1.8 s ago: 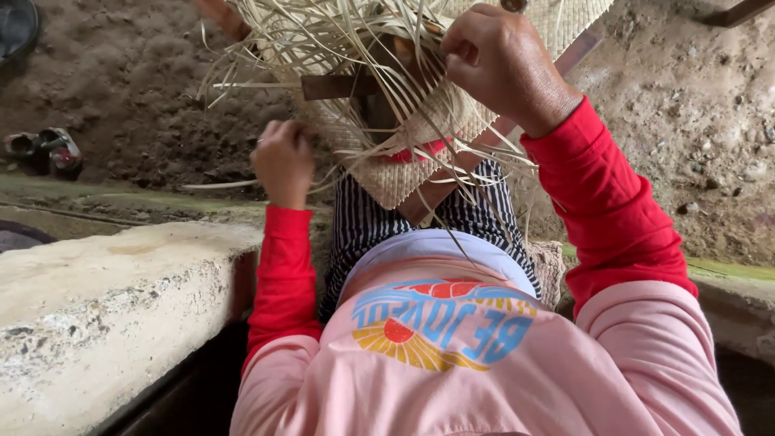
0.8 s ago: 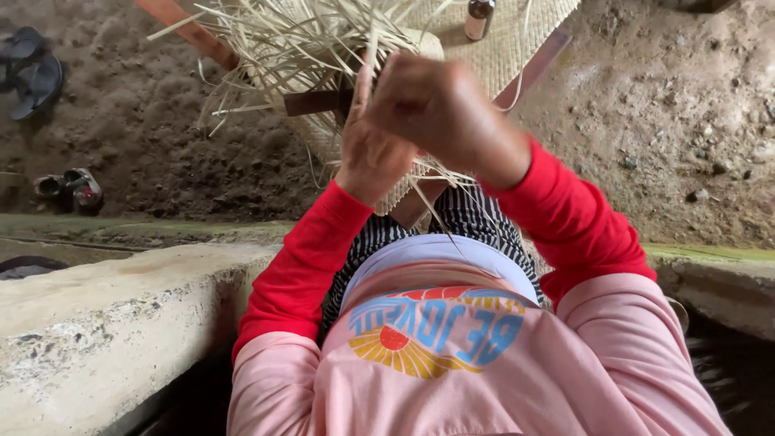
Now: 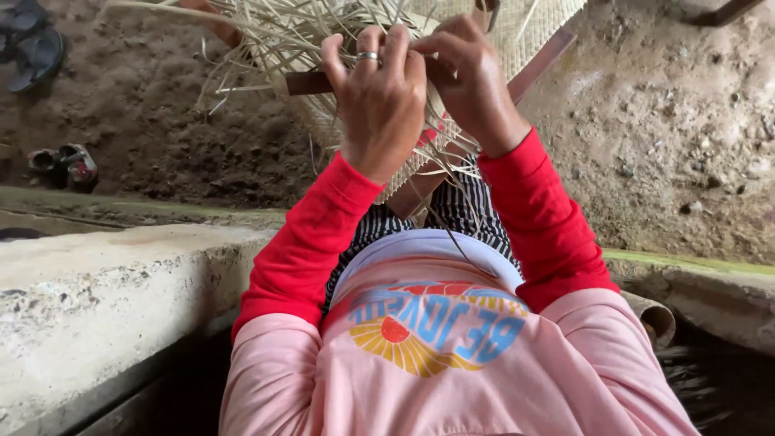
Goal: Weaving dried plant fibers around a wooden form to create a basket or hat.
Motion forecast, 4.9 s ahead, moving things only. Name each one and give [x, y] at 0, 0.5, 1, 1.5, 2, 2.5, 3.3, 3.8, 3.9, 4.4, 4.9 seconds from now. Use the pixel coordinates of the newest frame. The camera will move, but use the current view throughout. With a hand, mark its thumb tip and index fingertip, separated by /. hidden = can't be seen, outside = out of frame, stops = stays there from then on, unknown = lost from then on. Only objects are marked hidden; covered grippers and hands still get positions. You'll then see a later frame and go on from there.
partly woven straw basket with loose fiber strands: [400, 67] [386, 76] [380, 77] [377, 81] [393, 70] [396, 64] [368, 74] [362, 74] [362, 75] [376, 80] [385, 80]
left hand: [407, 51]/[409, 61] [189, 25]/[184, 10] [409, 51]/[403, 51] [82, 63]/[95, 56] [410, 88]/[389, 76] [392, 100]/[374, 107] [368, 112]/[366, 106] [379, 122]/[365, 122] [379, 124]/[365, 125] [380, 122]/[366, 124] [375, 116]/[371, 130]
right hand: [423, 57]/[416, 47] [421, 67]/[419, 67] [420, 69]/[427, 70] [407, 95]/[409, 94] [459, 49]/[448, 40] [459, 69]/[434, 55] [364, 90]/[366, 91] [349, 54]/[358, 72] [344, 53]/[353, 74] [376, 177]/[386, 176] [387, 149]/[382, 148]

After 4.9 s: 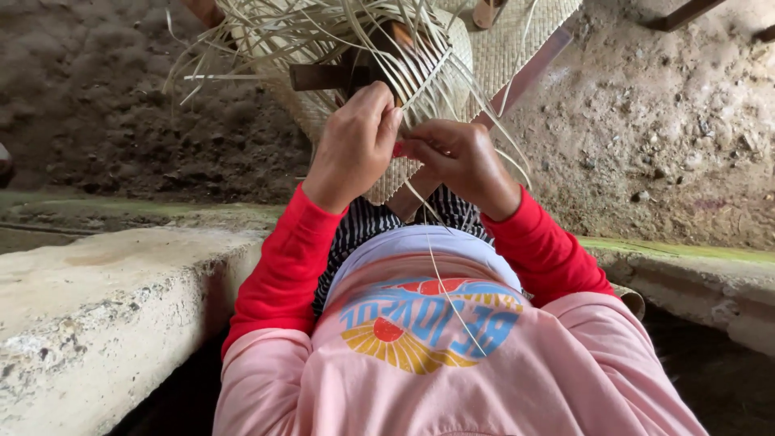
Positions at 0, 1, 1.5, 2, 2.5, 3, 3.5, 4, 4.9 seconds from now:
left hand: [397, 109]/[390, 125] [402, 115]/[386, 123] [404, 108]/[383, 123] [407, 107]/[396, 99] [404, 111]/[384, 123] [402, 99]/[387, 116] [407, 100]/[392, 83] [406, 100]/[392, 59] [405, 98]/[397, 61]
right hand: [408, 147]/[403, 144] [412, 123]/[411, 117] [385, 81]/[391, 85] [393, 96]/[393, 76] [414, 85]/[426, 74] [447, 111]/[444, 114] [423, 109]/[432, 114] [428, 110]/[427, 130] [402, 71]/[422, 84]

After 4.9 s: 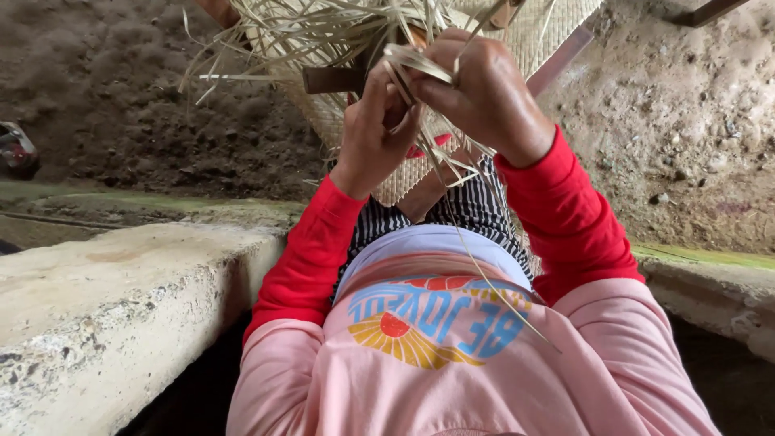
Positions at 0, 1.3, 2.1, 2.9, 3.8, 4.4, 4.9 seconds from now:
partly woven straw basket with loose fiber strands: [414, 70] [416, 70] [420, 73] [420, 68] [430, 63] [436, 68] [423, 72]
left hand: [417, 104]/[410, 68] [418, 96]/[402, 43] [432, 94]/[384, 30] [418, 94]/[417, 18] [427, 85]/[396, 16] [418, 80]/[418, 53] [432, 79]/[426, 51]
right hand: [414, 78]/[434, 91] [441, 43]/[467, 46] [460, 104]/[458, 108] [447, 43]/[473, 48] [420, 63]/[425, 58] [477, 101]/[512, 109] [450, 118]/[455, 128]

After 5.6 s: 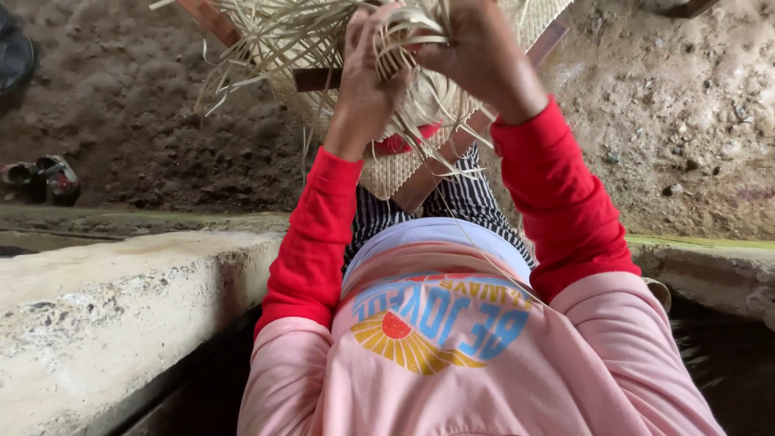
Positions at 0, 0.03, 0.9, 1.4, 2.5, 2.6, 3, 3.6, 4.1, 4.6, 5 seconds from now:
partly woven straw basket with loose fiber strands: [402, 67] [403, 64] [404, 60] [398, 52] [405, 51] [405, 50] [405, 53] [401, 54] [398, 46] stops
left hand: [402, 72]/[391, 6] [407, 69]/[394, 7] [415, 64]/[387, 17] [407, 63]/[372, 1] [420, 58]/outside [427, 57]/outside [430, 46]/[395, 22] [419, 68]/[397, 24] [414, 67]/[395, 20] [422, 61]/[407, 9] [409, 61]/[387, 24]
right hand: [407, 47]/[405, 32] [408, 50]/[403, 37] [423, 89]/[448, 97] [395, 38]/[392, 30] [441, 63]/[443, 51] [438, 79]/[439, 72] [442, 74]/[458, 56] [428, 67]/[471, 89] [411, 21]/[423, 28] [416, 34]/[423, 36] [449, 76]/[459, 74]

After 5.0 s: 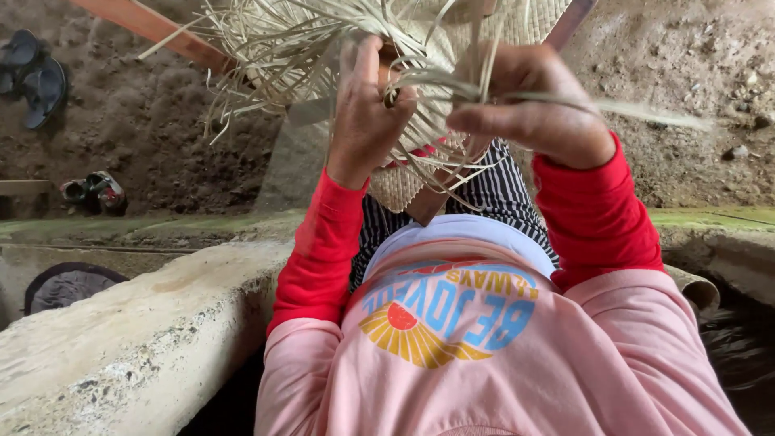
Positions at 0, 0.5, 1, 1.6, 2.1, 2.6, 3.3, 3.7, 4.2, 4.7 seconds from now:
left hand: [407, 85]/[380, 45] [414, 87]/[389, 46] [408, 75]/[378, 32] [415, 75]/[384, 45] [427, 73]/[374, 23] [419, 70]/[389, 33] [417, 70]/[398, 27] [414, 62]/[391, 13] [422, 67]/[388, 55] [419, 64]/[382, 30]
right hand: [444, 118]/[456, 114] [434, 100]/[434, 102] [416, 56]/[430, 49] [449, 104]/[463, 118] [432, 87]/[460, 86] [417, 52]/[427, 67] [414, 43]/[415, 52] [400, 46]/[399, 47] [441, 28]/[449, 29] [451, 77]/[456, 87]

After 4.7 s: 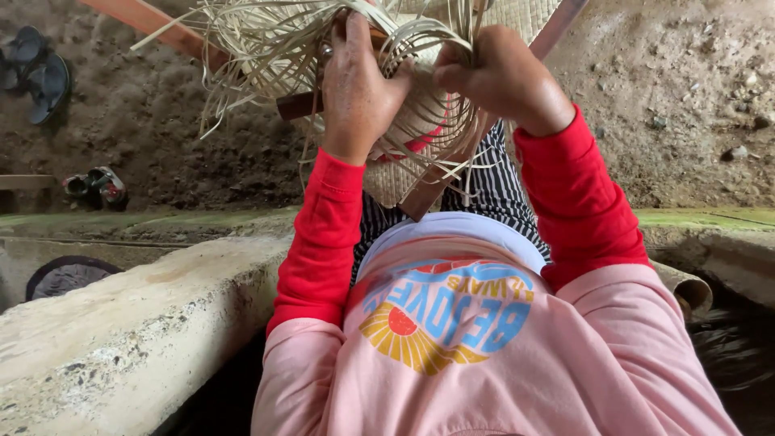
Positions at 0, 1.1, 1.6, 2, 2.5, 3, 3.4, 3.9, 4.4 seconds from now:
partly woven straw basket with loose fiber strands: [387, 73] [391, 65] [394, 63] [392, 63] [390, 71] [389, 75] [384, 88] [380, 84] [383, 78]
left hand: [409, 62]/[371, 28] [411, 50]/[384, 19] [415, 53]/[379, 5] [405, 61]/[359, 8] [415, 53]/[377, 0] outside [328, 123]/[312, 123] [354, 143]/[355, 145] [362, 178]/[350, 154]
right hand: [440, 75]/[444, 85] [403, 34]/[415, 37] [410, 19]/[412, 6] [436, 30]/[429, 28] [501, 68]/[524, 67] [490, 129]/[510, 149] [528, 85]/[529, 85] [359, 133]/[362, 129] [422, 65]/[420, 57]

